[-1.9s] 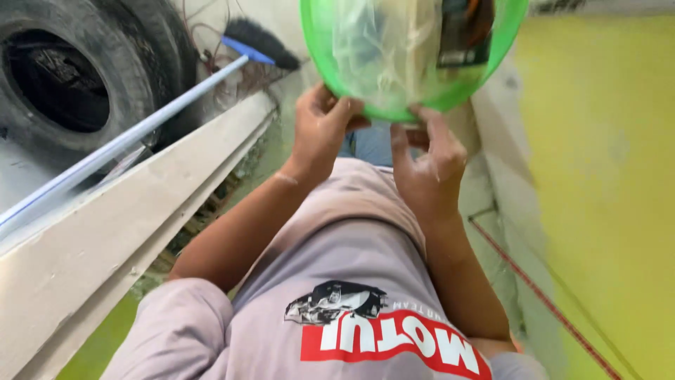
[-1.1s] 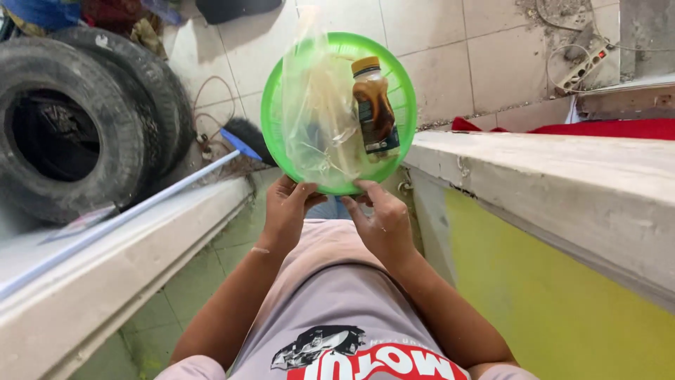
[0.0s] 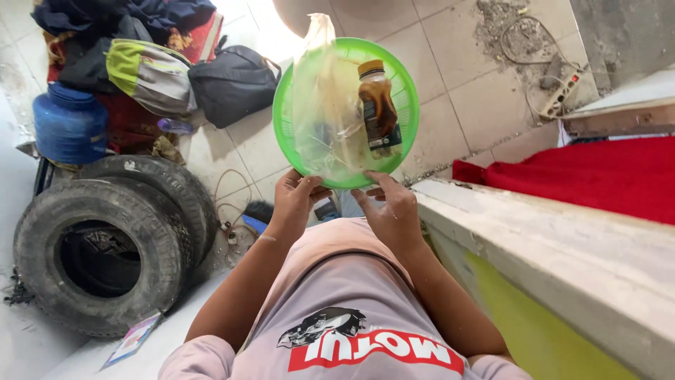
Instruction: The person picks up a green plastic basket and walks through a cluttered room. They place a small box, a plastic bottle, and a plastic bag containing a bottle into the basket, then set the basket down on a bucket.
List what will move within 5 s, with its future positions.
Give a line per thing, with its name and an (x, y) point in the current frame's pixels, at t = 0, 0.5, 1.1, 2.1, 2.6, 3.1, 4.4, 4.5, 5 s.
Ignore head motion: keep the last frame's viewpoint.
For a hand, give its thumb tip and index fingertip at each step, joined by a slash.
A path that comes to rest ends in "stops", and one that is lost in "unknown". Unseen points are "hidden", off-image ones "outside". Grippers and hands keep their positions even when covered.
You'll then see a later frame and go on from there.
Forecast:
green plastic basket with bottle and bag: (346, 112) (354, 28) outside outside outside outside outside outside outside
left hand: (317, 176)/(322, 170) (336, 79)/(341, 76) outside outside outside outside outside outside outside
right hand: (354, 192)/(366, 172) (390, 68)/(395, 60) outside outside outside outside outside outside outside

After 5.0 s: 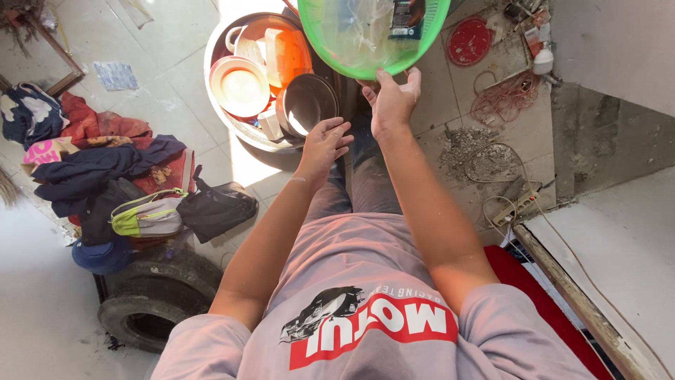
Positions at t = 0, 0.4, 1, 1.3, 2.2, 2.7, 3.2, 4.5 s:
green plastic basket with bottle and bag: (373, 15) (363, 11) (364, 74) stops
left hand: (341, 126)/(342, 120) (337, 133)/(340, 126) (329, 168)/(334, 151) (315, 203)/(315, 180) (289, 314)/(287, 302) (327, 341)/(328, 327) (340, 366)/(342, 352) (330, 337)/(353, 331)
right hand: (381, 71)/(398, 61) (368, 68)/(375, 61) (364, 123)/(379, 100) (343, 170)/(361, 140) (308, 311)/(318, 288) (336, 337)/(359, 320) (352, 348)/(373, 330) (347, 336)/(378, 324)

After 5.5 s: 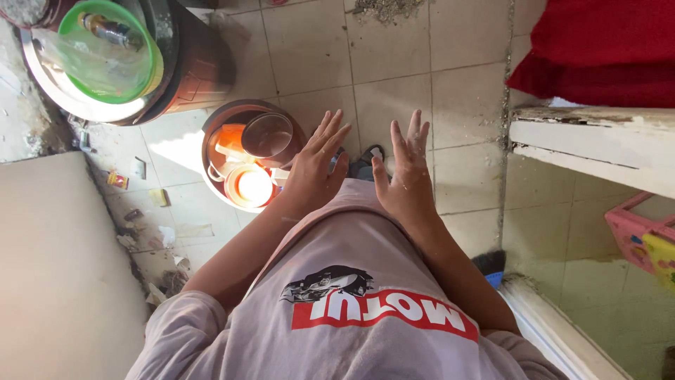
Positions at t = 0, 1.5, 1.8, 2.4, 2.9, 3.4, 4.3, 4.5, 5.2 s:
left hand: (345, 157)/(349, 124) (480, 189)/(506, 180) (473, 200)/(492, 198) (492, 261)/(515, 263) (509, 305)/(524, 308) (527, 331)/(540, 335) (636, 353)/(646, 364) (635, 358)/(643, 368) outside
right hand: (375, 159)/(395, 119) (483, 220)/(506, 213) (468, 231)/(486, 229) (486, 279)/(512, 286) (498, 318)/(517, 324) (515, 340)/(531, 345) (615, 371)/outside (619, 377)/outside outside

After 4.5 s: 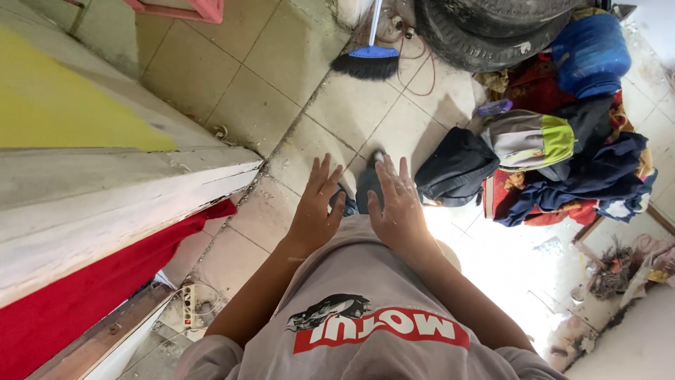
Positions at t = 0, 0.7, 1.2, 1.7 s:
left hand: (342, 196)/(342, 167) (367, 86)/(362, 51) (373, 12)/outside outside
right hand: (372, 195)/(379, 162) (388, 80)/(392, 41) (390, 18)/outside outside

